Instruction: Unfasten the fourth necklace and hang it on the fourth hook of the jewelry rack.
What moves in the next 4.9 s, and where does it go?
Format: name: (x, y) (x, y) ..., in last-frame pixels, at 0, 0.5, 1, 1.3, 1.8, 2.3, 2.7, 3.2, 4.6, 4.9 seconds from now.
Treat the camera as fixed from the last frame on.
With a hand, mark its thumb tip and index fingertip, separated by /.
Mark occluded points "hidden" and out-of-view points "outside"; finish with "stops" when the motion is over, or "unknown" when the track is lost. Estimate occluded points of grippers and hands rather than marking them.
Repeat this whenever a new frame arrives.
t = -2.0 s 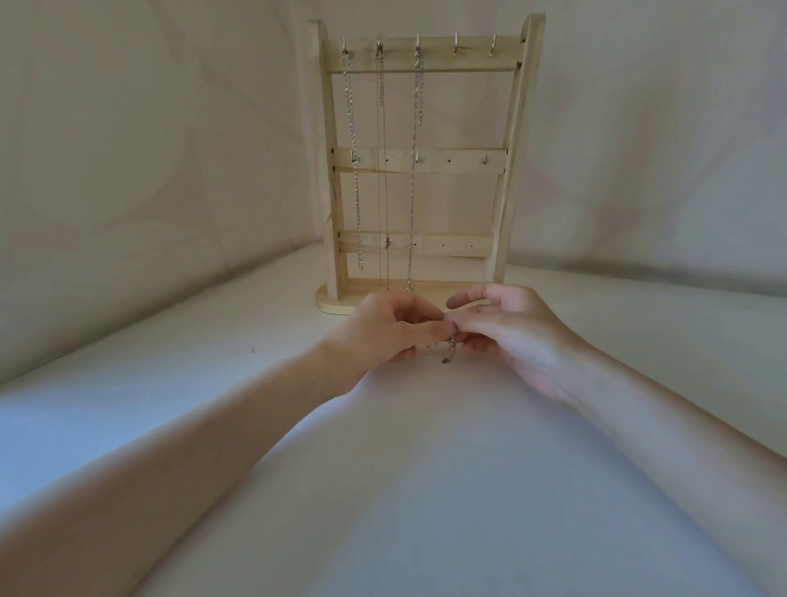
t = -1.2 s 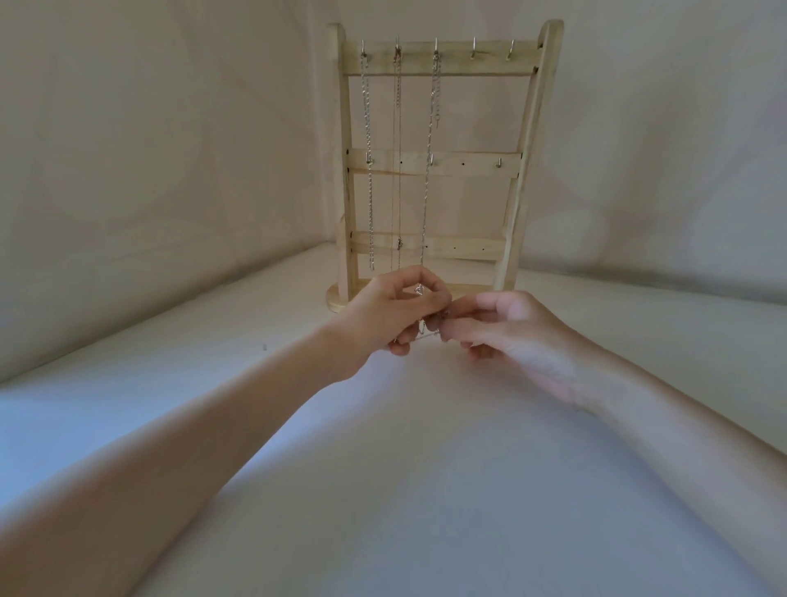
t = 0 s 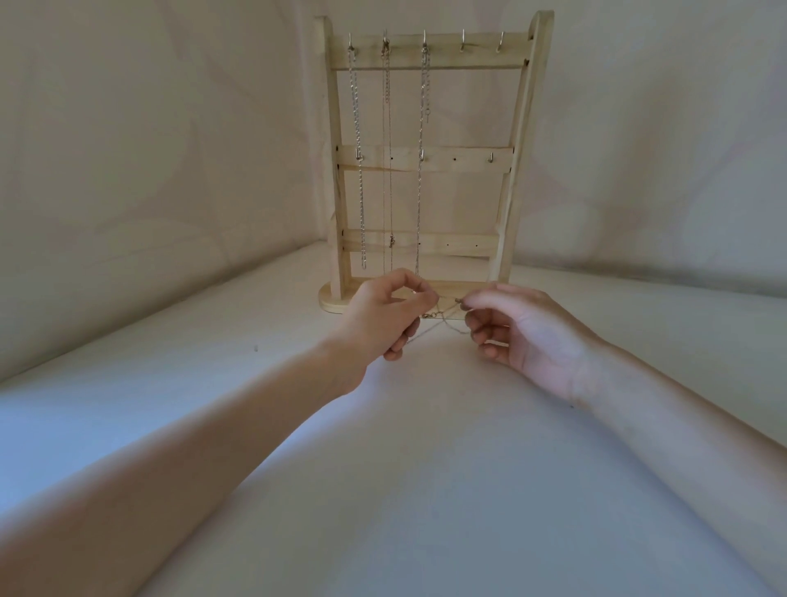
thin silver pendant necklace: (439, 318) (442, 333) (453, 337) (451, 339) (437, 341) (443, 349) (448, 350) (450, 357) (445, 354) (443, 354)
left hand: (434, 295)/(431, 304) (454, 309)/(454, 315) (457, 315)/(452, 327) (454, 314)/(455, 326) (440, 316)/(442, 328) (451, 330)/(455, 332) (443, 338)/(447, 343) (448, 338)/(455, 342) (453, 317)/(443, 315) (445, 316)/(435, 316)
right hand: (457, 305)/(460, 305) (451, 311)/(451, 315) (463, 318)/(467, 326) (454, 309)/(455, 318) (441, 322)/(454, 306) (451, 320)/(456, 298) (446, 333)/(444, 303) (455, 335)/(450, 305) (452, 322)/(446, 284) (458, 313)/(451, 281)

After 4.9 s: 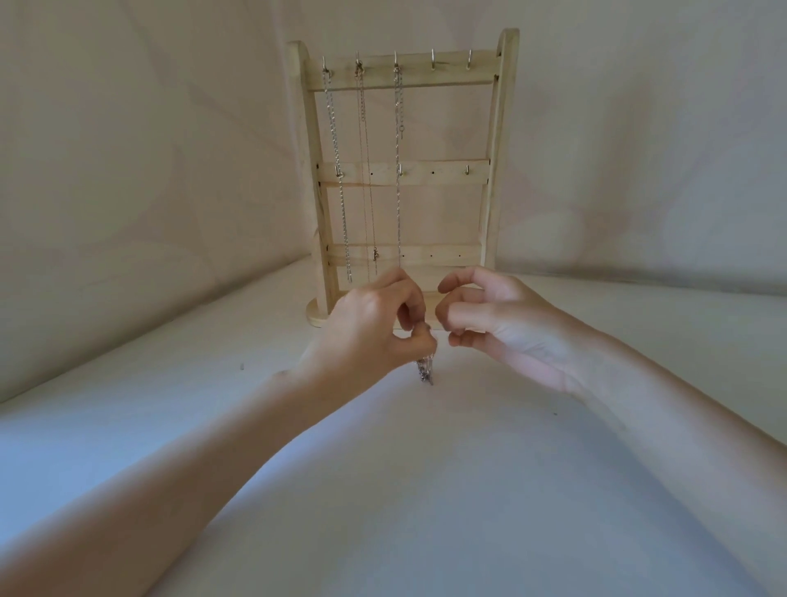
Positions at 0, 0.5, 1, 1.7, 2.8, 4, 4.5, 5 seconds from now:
left hand: (425, 327)/(416, 328) (422, 316)/(421, 316) (427, 321)/(431, 322) (441, 316)/(444, 287) (427, 317)/(437, 277) (436, 338)/(430, 298) (414, 331)/(410, 309) (420, 328)/(418, 302)
right hand: (439, 324)/(430, 292) (426, 324)/(424, 291) (434, 318)/(434, 290) (436, 309)/(438, 284) (437, 313)/(436, 289) (425, 344)/(429, 306) (428, 328)/(431, 298) (420, 331)/(425, 292)

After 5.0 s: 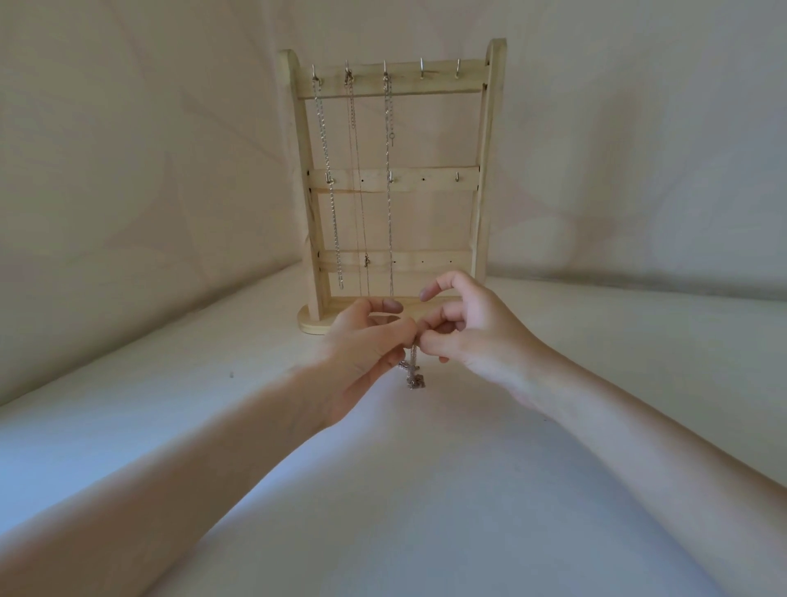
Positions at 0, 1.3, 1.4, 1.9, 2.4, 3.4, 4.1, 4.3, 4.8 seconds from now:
left hand: (411, 335)/(408, 309) (430, 334)/(437, 336) (429, 342)/(435, 345) (428, 324)/(426, 330) (418, 314)/(403, 296) (414, 310)/(423, 296) (418, 299)/(411, 289) (420, 321)/(420, 307) (413, 332)/(419, 320)
right hand: (410, 338)/(416, 299) (432, 336)/(437, 307) (428, 341)/(435, 308) (431, 332)/(440, 302) (416, 335)/(423, 318) (417, 337)/(420, 332) (408, 320)/(412, 321) (423, 331)/(435, 332) (417, 328)/(428, 331)

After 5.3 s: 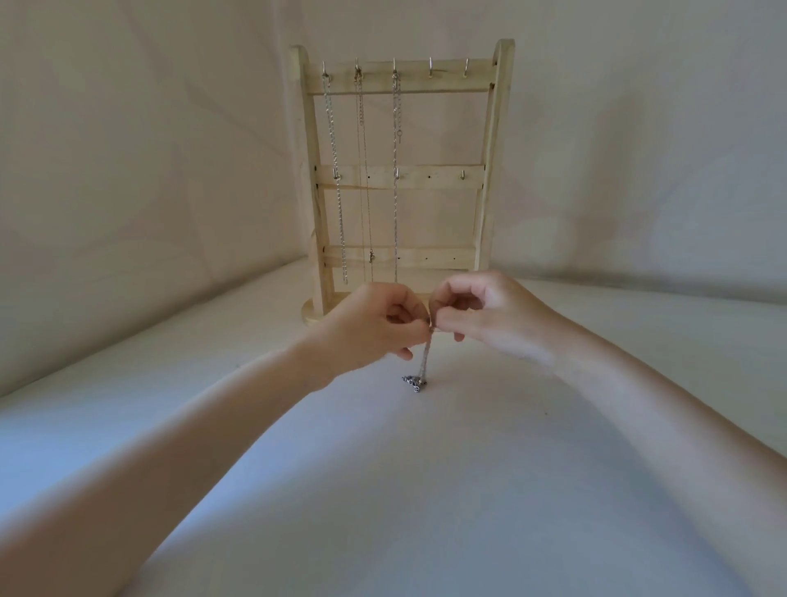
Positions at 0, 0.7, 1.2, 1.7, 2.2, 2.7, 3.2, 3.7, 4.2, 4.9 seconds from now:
thin silver pendant necklace: (422, 367) (432, 356) (409, 352) (414, 338) (451, 356) (451, 337) (418, 330) (431, 341) (426, 346) (439, 358)
left hand: (425, 328)/(429, 331) (418, 303)/(419, 309) (420, 288)/(421, 291) (418, 293)/(418, 299) (445, 336)/(460, 318) (445, 326)/(463, 331) (413, 331)/(416, 340) (422, 324)/(427, 331) (421, 338)/(423, 343) (428, 346)/(430, 351)
right hand: (427, 320)/(434, 325) (442, 351)/(450, 347) (411, 329)/(405, 321) (420, 295)/(419, 294) (431, 286)/(437, 290) (445, 271)/(449, 265) (452, 295)/(450, 283) (428, 319)/(421, 322) (432, 342)/(438, 346) (429, 340)/(427, 343)

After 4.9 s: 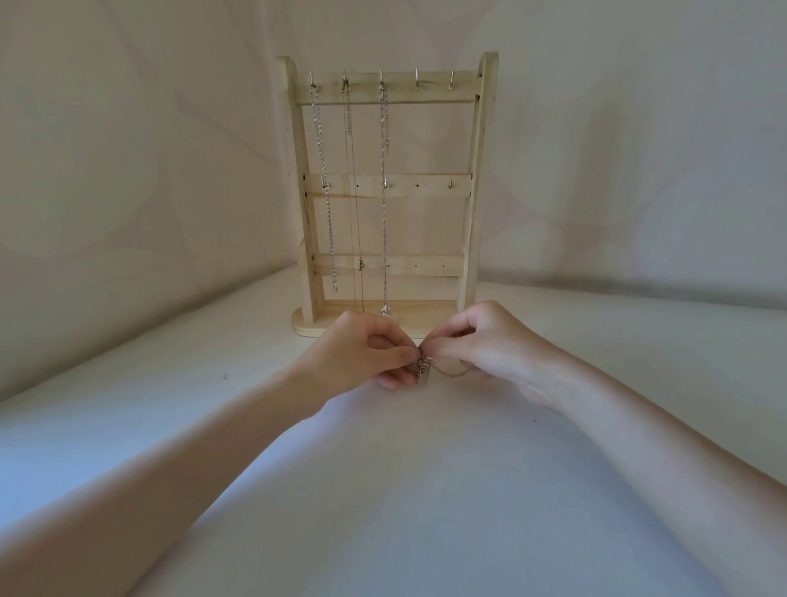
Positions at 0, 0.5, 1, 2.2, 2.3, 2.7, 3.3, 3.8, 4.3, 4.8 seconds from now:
thin silver pendant necklace: (427, 366) (430, 373) (429, 359) (416, 357) (414, 352) (412, 362) (416, 349) (409, 361) (418, 360) (416, 364)
left hand: (416, 353)/(418, 359) (425, 361)/(428, 367) (418, 359)/(419, 361) (404, 358)/(406, 365) (403, 352)/(403, 365) (412, 347)/(412, 356) (409, 364)/(415, 350) (387, 324)/(394, 343) (417, 359)/(412, 340) (410, 362)/(412, 358)
right hand: (417, 348)/(415, 351) (420, 353)/(427, 366) (427, 351)/(436, 356) (416, 352)/(422, 363) (417, 347)/(426, 359) (414, 355)/(416, 361) (418, 333)/(417, 344) (408, 357)/(411, 368) (413, 349)/(414, 362) (412, 349)/(413, 359)

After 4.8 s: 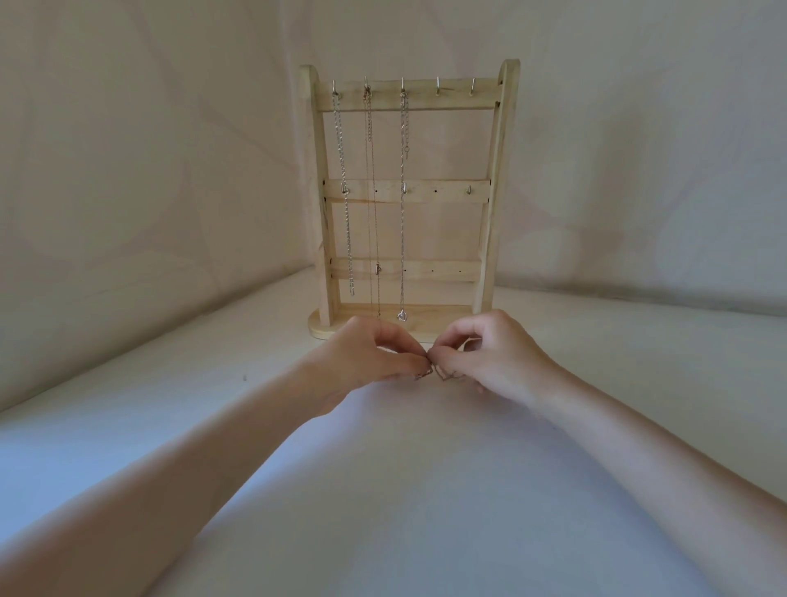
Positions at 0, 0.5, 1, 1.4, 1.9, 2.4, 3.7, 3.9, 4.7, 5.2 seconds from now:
thin silver pendant necklace: (434, 370) (435, 370) (451, 370) (448, 356) (434, 356) (438, 361) (419, 347) (417, 353) (438, 373) (436, 334)
left hand: (428, 367)/(429, 364) (426, 366)/(431, 364) (443, 381)/(454, 380) (434, 372)/(436, 374) (424, 334)/(424, 341) (426, 362)/(425, 352) (404, 312)/(404, 318) (404, 304)/(404, 309) (434, 332)/(433, 346) (419, 291)/(422, 296)
right hand: (430, 355)/(431, 365) (446, 361)/(443, 363) (460, 332)/(463, 341) (461, 325)/(460, 327) (444, 349)/(444, 349) (451, 323)/(449, 319) (464, 290)/(433, 301) (449, 320)/(432, 314) (440, 348)/(449, 342) (455, 344)/(444, 348)

